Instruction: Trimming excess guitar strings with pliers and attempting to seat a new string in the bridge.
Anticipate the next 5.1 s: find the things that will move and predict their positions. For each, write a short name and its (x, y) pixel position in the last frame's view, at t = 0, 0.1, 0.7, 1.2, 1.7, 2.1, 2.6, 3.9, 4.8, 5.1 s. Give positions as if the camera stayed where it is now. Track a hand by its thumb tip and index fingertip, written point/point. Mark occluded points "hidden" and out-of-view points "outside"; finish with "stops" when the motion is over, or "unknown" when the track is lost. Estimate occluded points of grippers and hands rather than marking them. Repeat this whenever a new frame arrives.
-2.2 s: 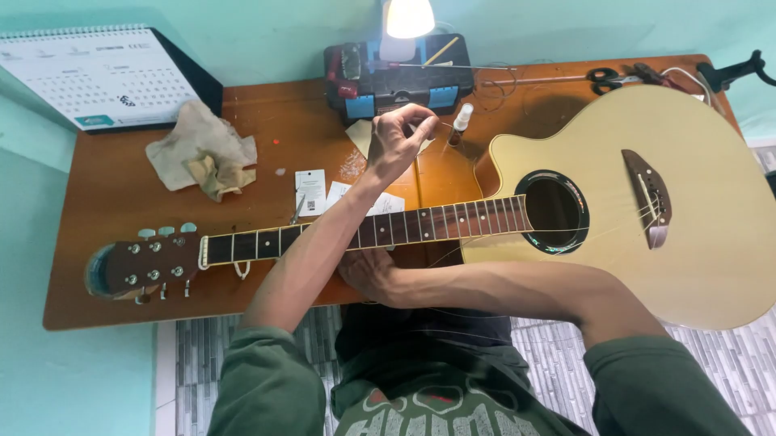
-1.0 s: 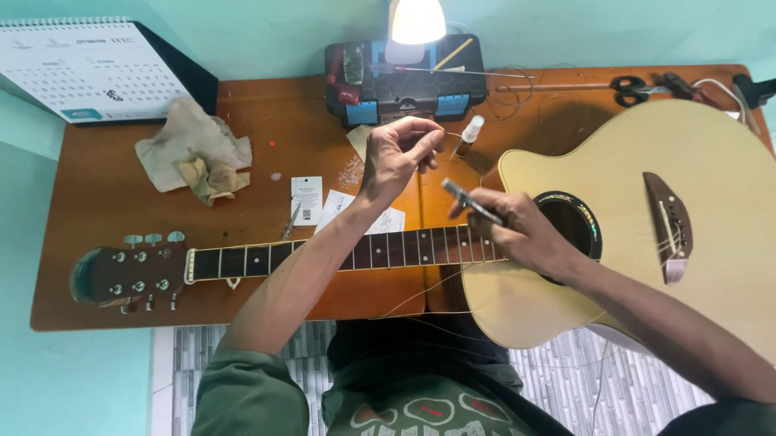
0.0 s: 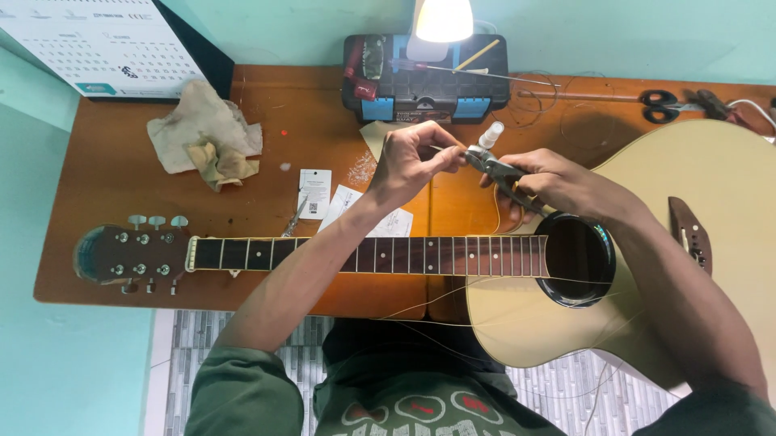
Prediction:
metal slip-joint pliers: (500, 173) (497, 177) (489, 179) (503, 162) (515, 162) (515, 160) (515, 163) (529, 148) (505, 150) (553, 107)
thin bronze guitar string: (464, 153) (462, 159) (454, 166) (469, 152) (475, 159) (476, 156) (476, 159) (472, 148) (475, 151) (464, 142)
left hand: (460, 149)/(464, 148) (457, 154)/(459, 153) (453, 162)/(455, 161) (465, 155)/(470, 151) (468, 165)/(474, 159) (463, 161)/(473, 157) (463, 165)/(473, 167) (455, 144)/(464, 143) (465, 153)/(472, 147) (451, 142)/(455, 143)
right hand: (524, 192)/(495, 203) (523, 193)/(497, 204) (518, 190)/(503, 200) (520, 178)/(511, 165) (536, 154)/(533, 156) (540, 150)/(533, 152) (534, 157)/(526, 158) (552, 148)/(530, 142) (481, 161)/(488, 169) (525, 118)/(514, 110)

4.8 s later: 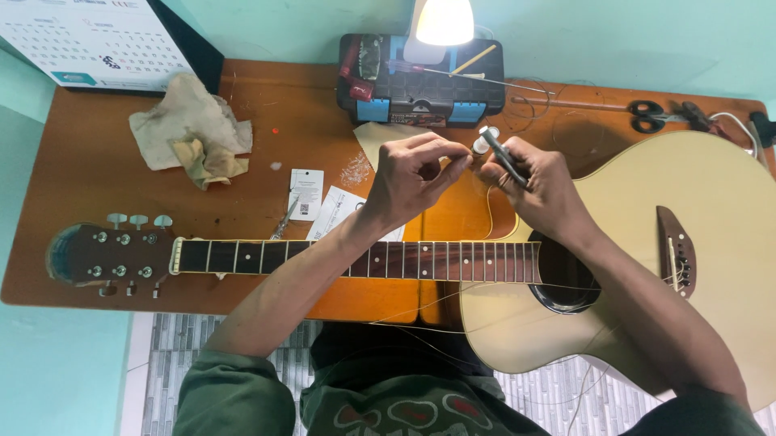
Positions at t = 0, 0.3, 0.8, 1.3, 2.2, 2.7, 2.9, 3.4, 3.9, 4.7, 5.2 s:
metal slip-joint pliers: (504, 157) (555, 116) (529, 154) (519, 167) (525, 166) (524, 168) (527, 172) (524, 173) (519, 177) (514, 173) (515, 180)
thin bronze guitar string: (475, 157) (464, 148) (480, 156) (476, 168) (482, 176) (482, 179) (485, 182) (485, 178) (480, 180) (478, 172) (483, 179)
left hand: (466, 160)/(473, 154) (451, 148)/(456, 149) (458, 163)/(460, 163) (460, 177)/(464, 175) (463, 186)/(463, 188) (467, 187)/(463, 191) (468, 190)/(465, 194) (476, 187)/(480, 178) (471, 190)/(469, 187) (462, 175)/(467, 173) (468, 182)/(474, 177)
right hand: (480, 168)/(487, 176) (526, 127)/(516, 118) (553, 183)/(520, 154) (537, 187)/(509, 175) (531, 159)/(506, 160) (537, 164)/(503, 162) (541, 165)/(507, 164) (549, 169)/(522, 162) (536, 164)/(533, 160) (532, 177)/(517, 166) (535, 181)/(517, 180)

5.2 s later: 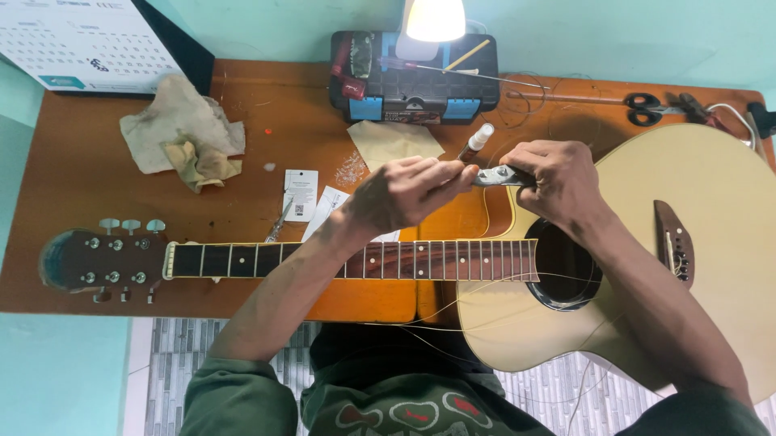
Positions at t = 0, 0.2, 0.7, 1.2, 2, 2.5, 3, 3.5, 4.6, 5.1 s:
metal slip-joint pliers: (509, 177) (510, 179) (510, 176) (512, 183) (539, 150) (529, 175) (515, 196) (557, 120) (501, 187) (508, 181)
thin bronze guitar string: (477, 177) (474, 182) (475, 178) (478, 185) (477, 167) (482, 169) (477, 176) (464, 145) (466, 169) (466, 167)
left hand: (461, 181)/(468, 176) (463, 181)/(466, 177) (467, 179)/(472, 171) (468, 186)/(480, 179) (459, 157)/(469, 148) (473, 173)/(478, 165) (466, 171)/(476, 166) (446, 140)/(451, 132) (462, 186)/(461, 189) (460, 186)/(464, 186)
right hand: (530, 177)/(511, 178) (534, 180)/(513, 183) (533, 175)/(505, 182) (529, 176)/(500, 190) (489, 171)/(487, 146) (484, 171)/(482, 165) (487, 182)/(478, 183) (531, 148)/(516, 124) (525, 205)/(497, 223) (539, 201)/(516, 211)

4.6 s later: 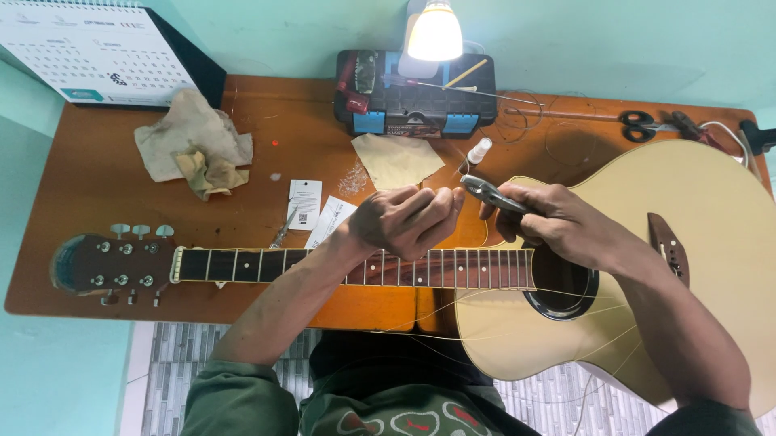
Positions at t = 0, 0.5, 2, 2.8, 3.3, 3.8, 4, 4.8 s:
metal slip-joint pliers: (495, 197) (502, 192) (486, 183) (476, 189) (482, 192) (484, 193) (484, 198) (480, 207)
thin bronze guitar string: (461, 179) (460, 177) (463, 163) (452, 168) (460, 171) stops
left hand: (457, 195)/(456, 198) (455, 195)/(459, 195) (455, 179)/(463, 169) (450, 175)/(448, 178) (454, 182)/(458, 177) (457, 177)/(463, 170) (455, 181)/(457, 180) (451, 186)/(454, 188)
right hand: (517, 215)/(491, 231) (531, 211)/(510, 221) (471, 192)/(464, 182) (471, 202)/(466, 205) (481, 207)/(477, 204) (483, 210)/(480, 210) (483, 216)/(482, 225) (465, 216)/(474, 249)

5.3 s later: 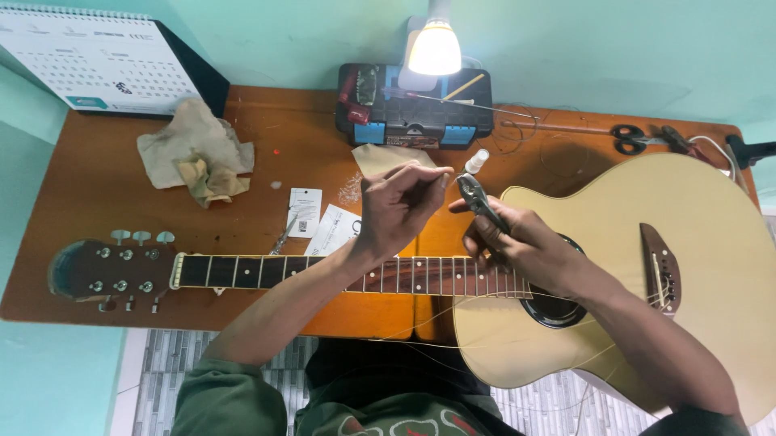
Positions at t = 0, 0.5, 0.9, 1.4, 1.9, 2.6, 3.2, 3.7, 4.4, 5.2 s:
left hand: (444, 177)/(451, 180) (444, 176)/(452, 174) (450, 181)/(454, 175) (451, 193)/(452, 184) (444, 182)/(450, 179) (448, 184)/(448, 185) (450, 186)/(451, 187) (450, 189)/(449, 192) (452, 189)/(456, 189) (444, 181)/(449, 174)
right hand: (473, 217)/(454, 230) (474, 215)/(450, 214) (472, 215)/(447, 225) (469, 211)/(463, 235) (463, 211)/(446, 225) (467, 211)/(448, 217) (467, 211)/(450, 221) (470, 213)/(460, 218) (475, 210)/(465, 206) (470, 215)/(451, 216)

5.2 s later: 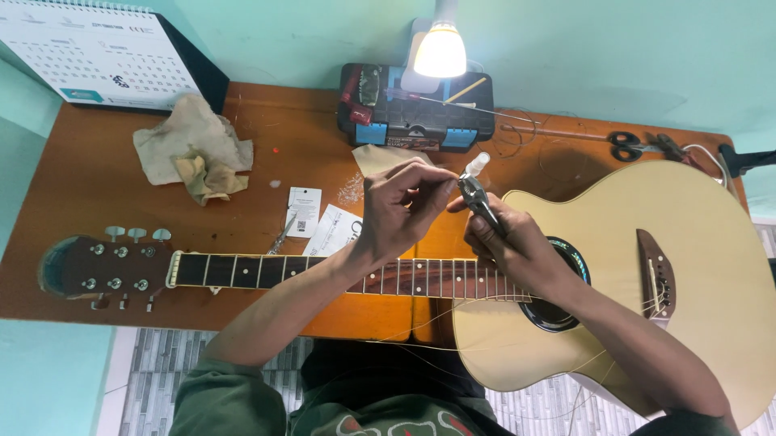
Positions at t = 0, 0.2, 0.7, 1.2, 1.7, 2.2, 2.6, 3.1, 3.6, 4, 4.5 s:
left hand: (451, 183)/(457, 176) (453, 185)/(456, 179) (460, 190)/(460, 186) (459, 188)/(460, 189) (461, 193)/(464, 193) (457, 197)/(462, 199) (458, 194)/(461, 198) (452, 186)/(460, 181) (447, 183)/(457, 180) (451, 187)/(460, 182) (446, 188)/(459, 190)
right hand: (476, 218)/(456, 218) (475, 216)/(454, 214) (474, 215)/(461, 216) (474, 215)/(458, 204) (479, 217)/(465, 207) (481, 219)/(470, 208) (482, 217)/(474, 205) (478, 210)/(465, 200) (472, 211)/(457, 202) (478, 213)/(465, 207) (475, 212)/(465, 208)

